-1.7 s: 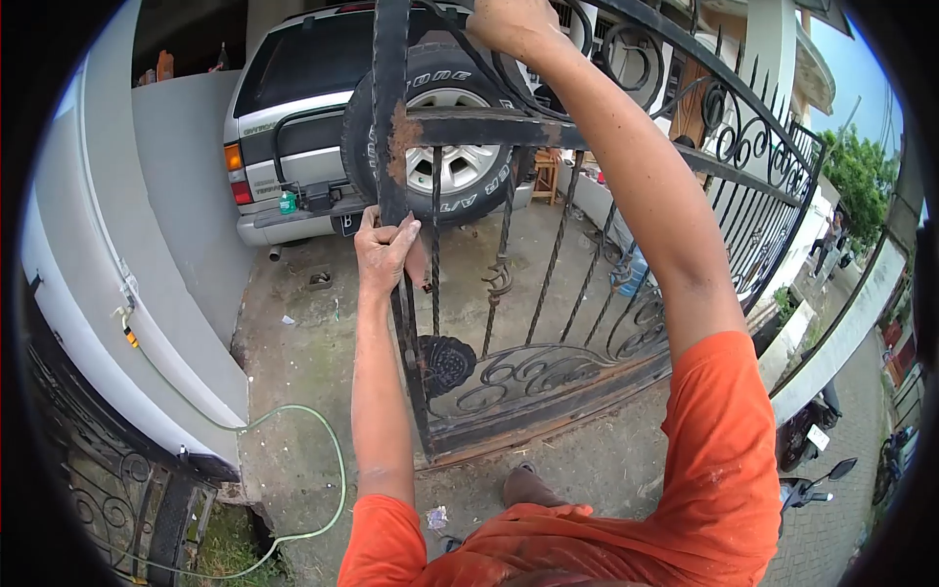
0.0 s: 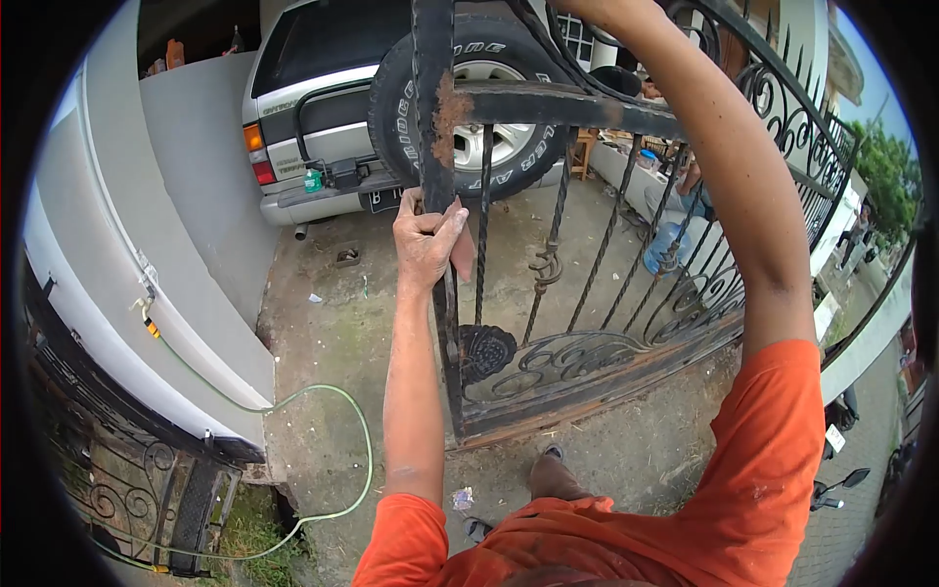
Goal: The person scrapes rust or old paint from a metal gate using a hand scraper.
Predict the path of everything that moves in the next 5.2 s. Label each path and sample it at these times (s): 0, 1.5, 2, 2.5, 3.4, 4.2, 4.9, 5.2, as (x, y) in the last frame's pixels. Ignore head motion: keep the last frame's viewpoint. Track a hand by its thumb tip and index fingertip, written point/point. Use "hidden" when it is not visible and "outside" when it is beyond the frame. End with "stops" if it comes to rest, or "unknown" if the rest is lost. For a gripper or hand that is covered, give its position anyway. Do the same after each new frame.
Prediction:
metal scraper with wooden handle: hidden outside (746, 7) (791, 74) hidden (760, 96) (825, 100) (812, 85)

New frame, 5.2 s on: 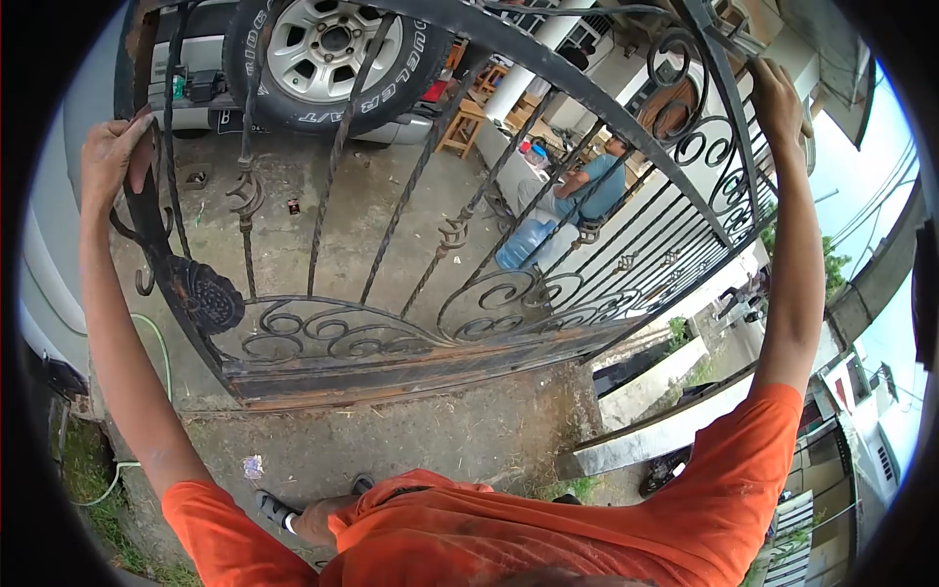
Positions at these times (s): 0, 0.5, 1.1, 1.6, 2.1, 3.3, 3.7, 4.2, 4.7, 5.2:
metal scraper with wooden handle: (754, 66) (743, 68) (728, 91) (747, 118) (764, 146) (775, 149) (765, 145) (746, 124) (726, 105) (714, 96)
reddish-brown piece of sandpaper: (141, 158) (138, 162) (292, 102) (577, 75) stops
left hand: (146, 116)/(136, 150) (141, 122)/(127, 154) (313, 98)/(286, 122) (595, 84)/(570, 84) (587, 80)/(570, 81) (582, 80)/(566, 81) stops
right hand: (760, 69)/(751, 53) (744, 77)/(737, 62) (735, 90)/(733, 81) (751, 93)/(752, 87) (739, 95)/(742, 89) (750, 99)/(752, 93) (736, 90)/(742, 88) (731, 92)/(737, 94) (731, 95)/(737, 93) (719, 88)/(727, 77)

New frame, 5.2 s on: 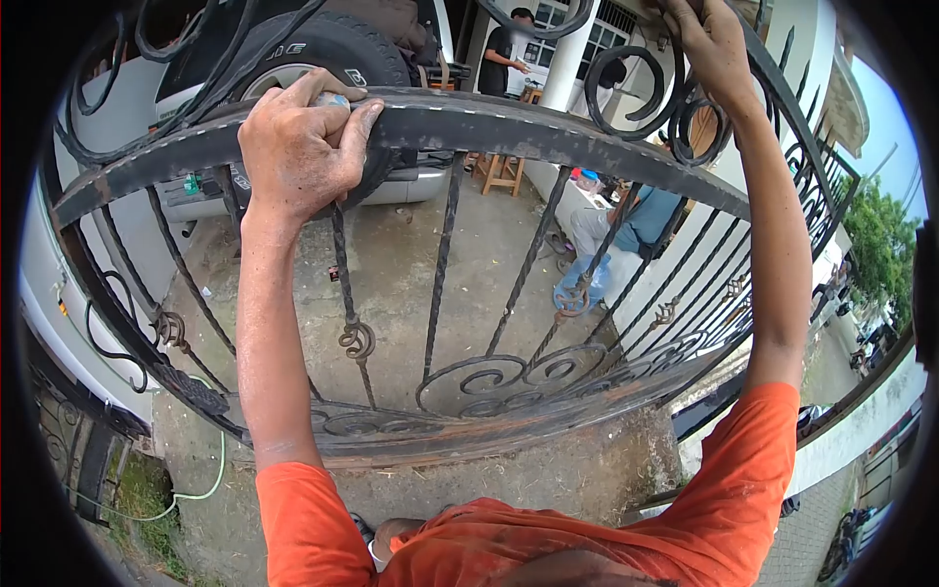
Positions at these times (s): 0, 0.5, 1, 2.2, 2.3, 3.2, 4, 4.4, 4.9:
metal scraper with wooden handle: (678, 15) (709, 13) (703, 2) outside outside outside outside outside outside
reddish-brown piece of sandpaper: (333, 107) (335, 106) (340, 104) (345, 99) (350, 99) (354, 108) (340, 105) stops

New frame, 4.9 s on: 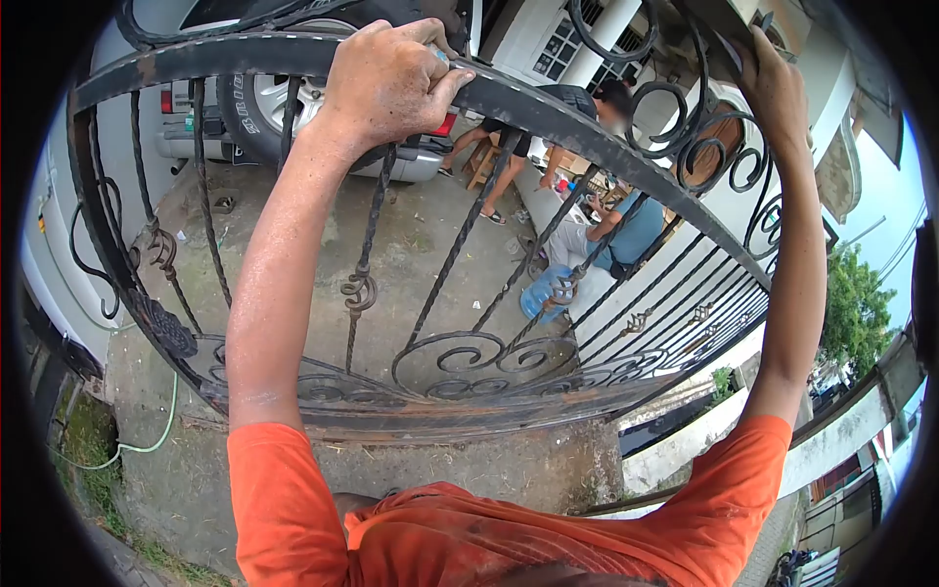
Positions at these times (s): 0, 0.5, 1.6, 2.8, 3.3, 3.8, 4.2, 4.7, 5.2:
metal scraper with wooden handle: (741, 38) (736, 47) (746, 121) (787, 148) (738, 217) (656, 191) (738, 263) (692, 296) (651, 322)
reddish-brown piece of sandpaper: (439, 59) (438, 58) (432, 56) hidden hidden (412, 216) (450, 242) (549, 311) (529, 288)
left hand: (456, 74)/(417, 89) (460, 76)/(420, 87) (460, 76)/(424, 87) (446, 82)/(417, 86) (519, 176)/(481, 175) (440, 235)/(403, 243) (472, 249)/(444, 266) (549, 269)/(537, 288) (532, 259)/(519, 272)
right hand: (740, 46)/(738, 22) (735, 56)/(734, 35) (750, 136)/(758, 129) (797, 165)/(796, 156) (737, 235)/(738, 226) (674, 210)/(673, 182) (738, 279)/(739, 265) (741, 258)/(746, 257) (734, 268)/(736, 269)

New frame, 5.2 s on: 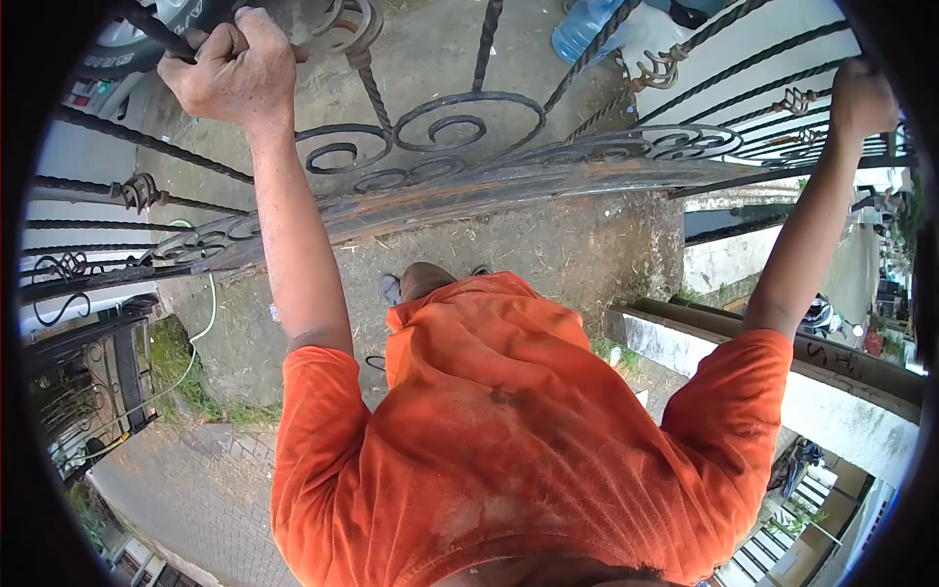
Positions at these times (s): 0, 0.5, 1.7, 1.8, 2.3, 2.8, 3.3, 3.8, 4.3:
metal scraper with wooden handle: (683, 74) (626, 102) (595, 157) (587, 167) (542, 242) (408, 125) hidden hidden hidden
reddish-brown piece of sandpaper: (291, 54) (280, 59) (260, 72) (265, 71) (185, 200) hidden hidden hidden hidden
left hand: (252, 19)/(254, 47) (247, 21)/(248, 44) (234, 30)/(244, 45) (239, 25)/(251, 40) (159, 201)/(177, 203) unknown

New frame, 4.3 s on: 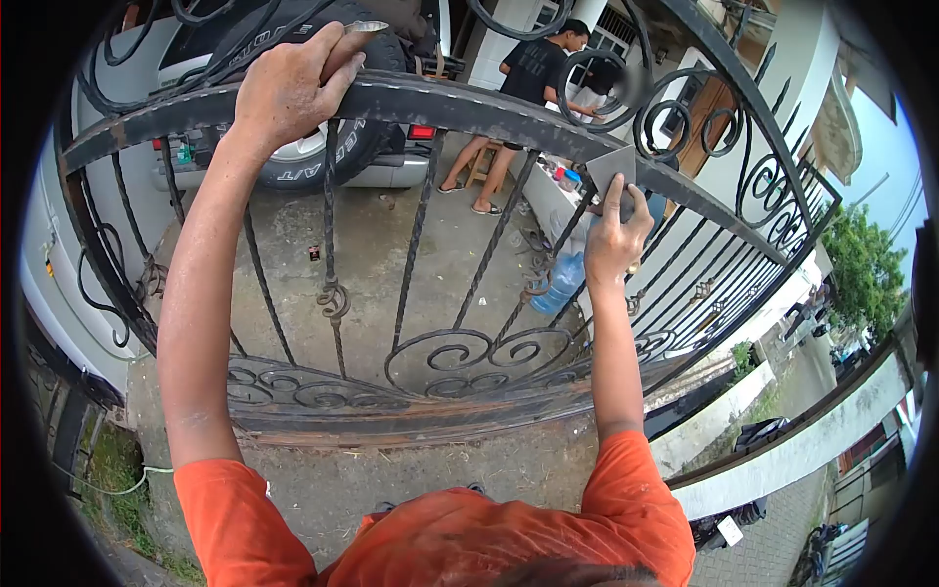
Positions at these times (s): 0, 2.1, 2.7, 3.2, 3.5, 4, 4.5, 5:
metal scraper with wooden handle: (613, 179) hidden hidden hidden (434, 294) (429, 323) (298, 319) (103, 280)
reddish-brown piece of sandpaper: (349, 47) hidden hidden hidden (229, 204) (386, 306) (359, 270) hidden

